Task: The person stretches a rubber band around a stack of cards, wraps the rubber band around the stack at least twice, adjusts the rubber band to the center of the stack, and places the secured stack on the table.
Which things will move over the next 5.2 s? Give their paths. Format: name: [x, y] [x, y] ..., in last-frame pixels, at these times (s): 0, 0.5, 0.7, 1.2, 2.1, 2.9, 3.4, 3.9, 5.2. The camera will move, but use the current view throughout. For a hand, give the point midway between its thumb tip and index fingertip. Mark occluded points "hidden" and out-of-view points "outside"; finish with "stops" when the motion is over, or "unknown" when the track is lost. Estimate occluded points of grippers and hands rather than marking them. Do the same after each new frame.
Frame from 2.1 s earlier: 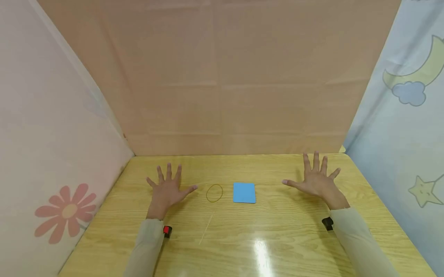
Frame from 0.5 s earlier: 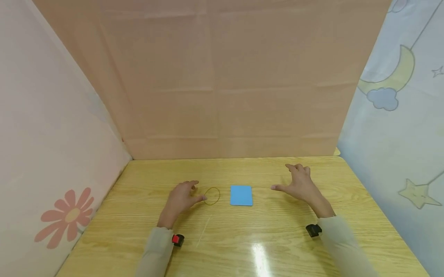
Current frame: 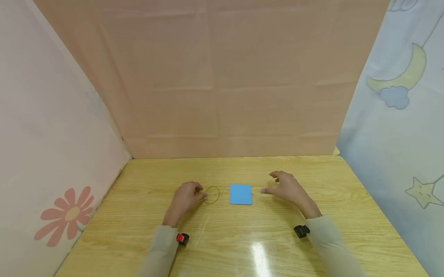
left hand: [207, 196] [209, 193] [210, 192] [211, 193] [212, 193] [208, 197] [208, 196] [209, 196] [218, 189]
right hand: [269, 183] [259, 188] [258, 190] [251, 192] [247, 197] [246, 197] [246, 197] [246, 194] [254, 192]

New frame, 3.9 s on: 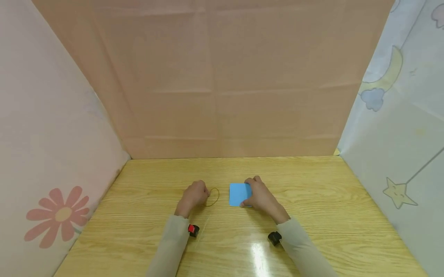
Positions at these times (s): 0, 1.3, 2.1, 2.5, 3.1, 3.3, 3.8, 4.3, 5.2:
stack of blue cards: [241, 195] [241, 196] [243, 197] [243, 197] [241, 199] [241, 197] [243, 193] [244, 191] [246, 187]
tan rubber band: [211, 197] [217, 196] [222, 188] [226, 188] [230, 189] [231, 189] [234, 188] [234, 189] [238, 187]
left hand: [208, 197] [217, 190] [227, 186] [231, 184] [234, 185] [234, 186] [235, 192] [236, 200] [239, 204]
right hand: [246, 196] [254, 194] [256, 197] [256, 198] [254, 198] [254, 198] [256, 193] [256, 192] [259, 188]

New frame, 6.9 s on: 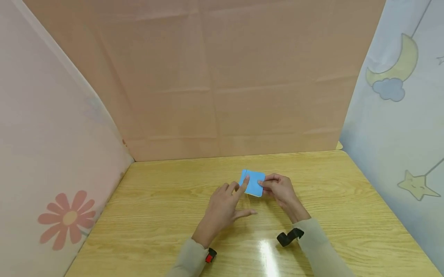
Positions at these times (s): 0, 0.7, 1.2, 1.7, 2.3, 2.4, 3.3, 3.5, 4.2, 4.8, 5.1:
stack of blue cards: [252, 183] [251, 179] [247, 183] [242, 195] [241, 199] [241, 200] [241, 199] [242, 199] [248, 190] [252, 183] [251, 183]
tan rubber band: [247, 189] [242, 179] [239, 183] [233, 195] [231, 199] [231, 200] [233, 199] [234, 200] [240, 190] [245, 182] [245, 181]
left hand: [256, 197] [243, 197] [236, 193] [232, 196] [230, 196] [229, 196] [233, 191] [234, 191] [238, 193] [247, 194] [246, 193]
right hand: [264, 182] [265, 180] [262, 183] [256, 194] [255, 198] [254, 198] [254, 194] [254, 195] [263, 188] [267, 182] [267, 182]

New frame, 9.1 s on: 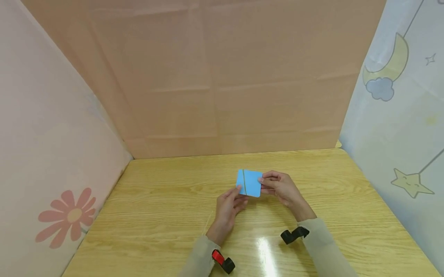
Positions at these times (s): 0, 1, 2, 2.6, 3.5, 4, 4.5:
stack of blue cards: [249, 183] [247, 189] [247, 194] [245, 196] [245, 200] stops
tan rubber band: [244, 182] [243, 189] [243, 194] [241, 196] [242, 201] stops
left hand: [246, 189] [242, 190] [240, 194] [239, 197] [239, 201] stops
right hand: [263, 181] [261, 185] [260, 189] [258, 189] [247, 184] [242, 185] [235, 189]

